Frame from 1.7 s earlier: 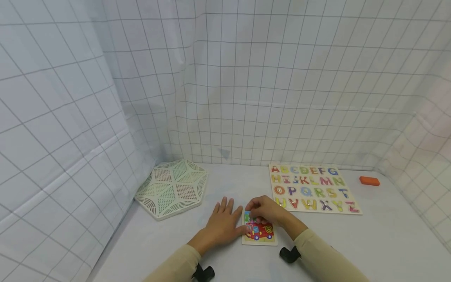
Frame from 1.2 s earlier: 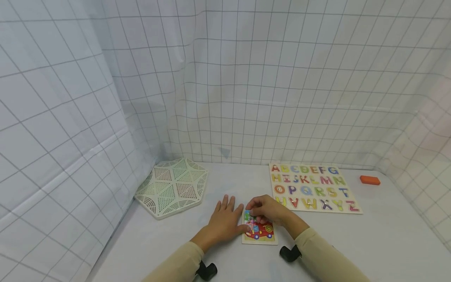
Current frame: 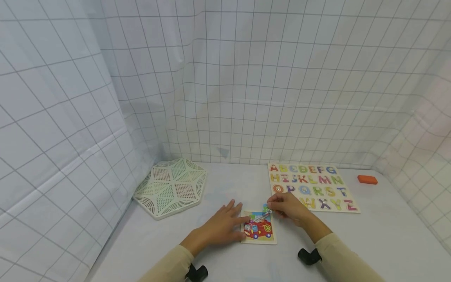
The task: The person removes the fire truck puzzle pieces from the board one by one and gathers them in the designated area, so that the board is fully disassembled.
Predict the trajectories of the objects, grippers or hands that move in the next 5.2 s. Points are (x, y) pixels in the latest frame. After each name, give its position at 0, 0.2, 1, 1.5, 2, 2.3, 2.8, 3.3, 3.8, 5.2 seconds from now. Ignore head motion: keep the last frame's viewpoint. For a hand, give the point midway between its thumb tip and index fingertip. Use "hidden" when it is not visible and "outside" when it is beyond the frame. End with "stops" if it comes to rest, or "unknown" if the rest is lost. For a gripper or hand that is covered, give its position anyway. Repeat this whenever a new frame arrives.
puzzle piece with green treetop: (267, 208) (275, 211) (280, 216) stops
puzzle piece with sky and greenery: (257, 217) (257, 217) (257, 217) (257, 217) (257, 217) (255, 216) (255, 214) (256, 213) (255, 215) (291, 210)
right hand: (260, 204) (267, 205) (273, 213) (272, 210) (250, 209) (243, 216) (243, 217) (243, 216) (245, 213) (285, 207)

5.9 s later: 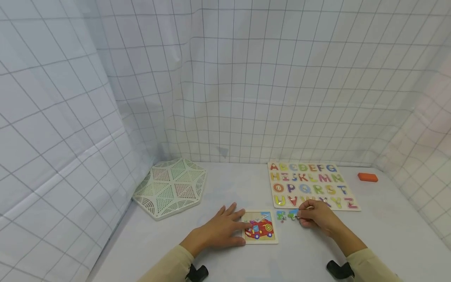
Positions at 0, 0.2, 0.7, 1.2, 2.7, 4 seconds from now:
puzzle piece with sky and ladder: (266, 216) (266, 216) (266, 216) (266, 216) (264, 216) (311, 202)
right hand: (290, 212) (290, 213) (290, 213) (268, 213) (256, 216) (305, 202)

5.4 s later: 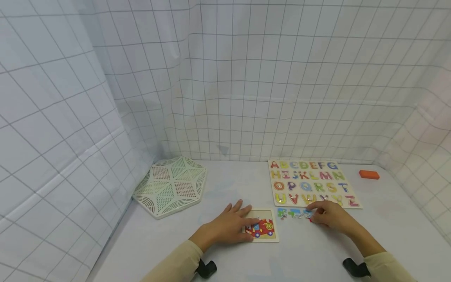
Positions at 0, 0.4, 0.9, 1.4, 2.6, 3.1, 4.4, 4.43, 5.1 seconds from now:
puzzle piece with yellow hose reel: (269, 226) (269, 226) (269, 226) (269, 226) (270, 224) (313, 224) stops
right hand: (300, 214) (301, 215) (283, 210) (261, 216) (267, 217) (305, 219) (305, 221) (304, 219) (260, 217)

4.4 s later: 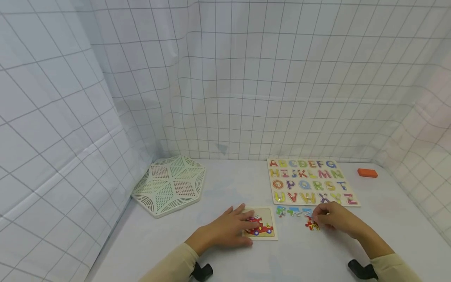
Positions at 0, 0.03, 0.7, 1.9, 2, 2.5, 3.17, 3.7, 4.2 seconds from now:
puzzle piece with red truck middle: (259, 222) (259, 222) (259, 222) (258, 222) (258, 223) (258, 222) (289, 216) (298, 224) (298, 224)
right hand: (304, 219) (303, 218) (259, 216) (253, 219) (252, 219) (251, 217) (283, 212) (291, 220) (293, 215)

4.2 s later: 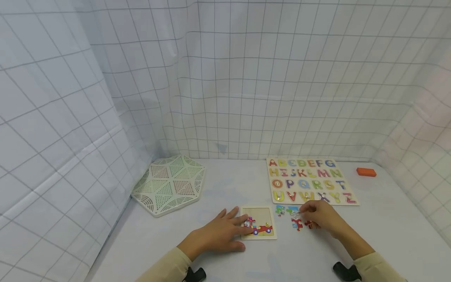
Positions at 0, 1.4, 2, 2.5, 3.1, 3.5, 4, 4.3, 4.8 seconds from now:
puzzle piece with truck windshield: (249, 222) (249, 222) (249, 223) (255, 219) (283, 221) (284, 222) (284, 223) hidden hidden
right hand: (292, 214) (246, 223) (246, 223) (253, 220) (281, 221) (282, 221) (276, 211) (260, 223) (259, 226)

